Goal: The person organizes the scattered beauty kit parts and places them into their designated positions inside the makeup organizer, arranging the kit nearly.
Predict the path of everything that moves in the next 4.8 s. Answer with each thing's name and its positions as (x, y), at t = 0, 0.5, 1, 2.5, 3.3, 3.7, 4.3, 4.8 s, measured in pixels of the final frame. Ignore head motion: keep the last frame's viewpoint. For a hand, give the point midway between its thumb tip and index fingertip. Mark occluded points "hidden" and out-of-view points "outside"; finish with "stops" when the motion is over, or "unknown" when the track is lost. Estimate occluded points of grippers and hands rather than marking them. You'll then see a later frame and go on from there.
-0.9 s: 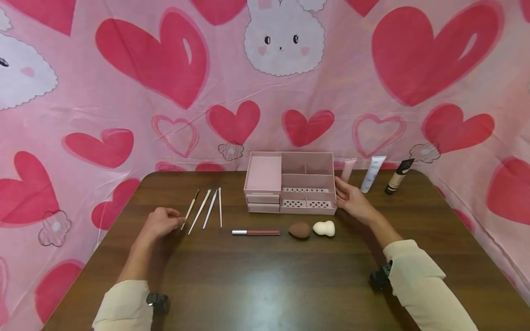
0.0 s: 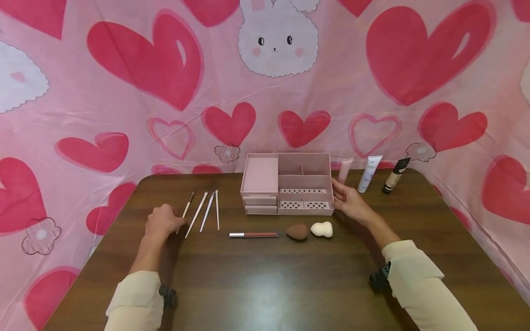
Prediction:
cream makeup brush with dark tip: (185, 212) (185, 212) (185, 213) (203, 193) (224, 180) (232, 174) (247, 168) (262, 165)
left hand: (178, 224) (178, 224) (182, 223) (200, 204) (221, 191) (232, 184) (247, 177) (262, 174)

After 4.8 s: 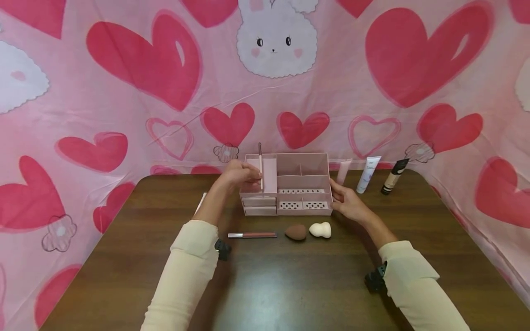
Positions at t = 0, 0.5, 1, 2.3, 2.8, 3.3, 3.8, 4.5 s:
cream makeup brush with dark tip: (261, 166) (269, 170) (273, 173) stops
left hand: (261, 176) (268, 177) (273, 183) (276, 185) (273, 183) (259, 175) (228, 173) (193, 198)

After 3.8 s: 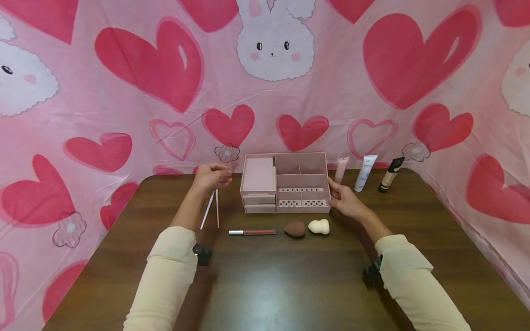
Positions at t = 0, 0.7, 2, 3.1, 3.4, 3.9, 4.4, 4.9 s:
left hand: (229, 172) (195, 197) (195, 214) (195, 217) (197, 216) stops

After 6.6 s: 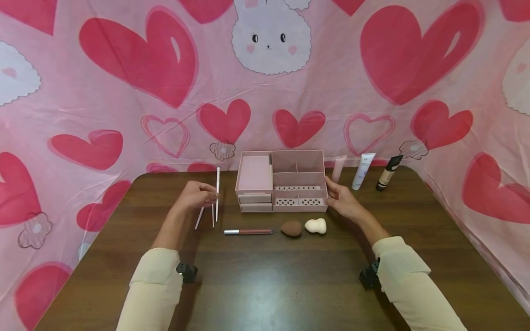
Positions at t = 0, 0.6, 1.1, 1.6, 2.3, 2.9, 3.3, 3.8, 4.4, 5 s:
long white makeup brush: (218, 194) (220, 189) (231, 181) (238, 172) (248, 166) (255, 164) (260, 166) (266, 171) stops
left hand: (216, 195) (220, 189) (230, 180) (238, 172) (248, 165) (254, 163) (260, 169) (266, 175) stops

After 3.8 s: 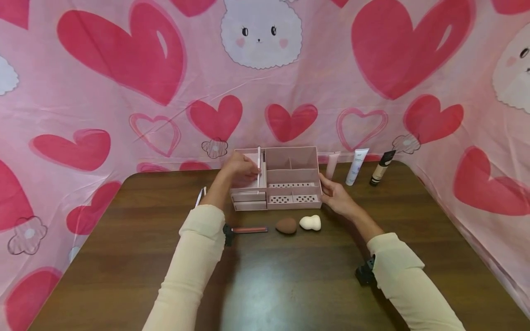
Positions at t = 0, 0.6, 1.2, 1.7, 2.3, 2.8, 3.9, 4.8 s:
left hand: (259, 172) (259, 174) (259, 174) (259, 173) (253, 170) (243, 167) (202, 180) (192, 200)

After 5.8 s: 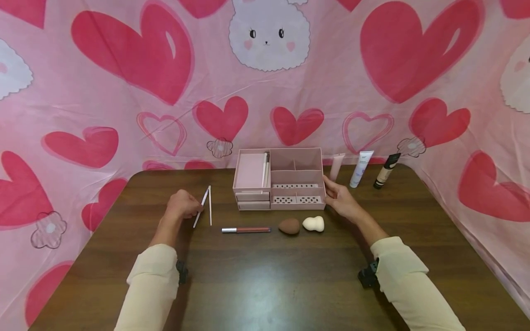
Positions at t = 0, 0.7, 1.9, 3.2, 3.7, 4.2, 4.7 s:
pale lavender makeup brush: (200, 208) (201, 207) (208, 195) (236, 169) (245, 164) (251, 161) (258, 162)
left hand: (199, 212) (200, 211) (205, 201) (235, 171) (243, 166) (249, 165) (255, 168)

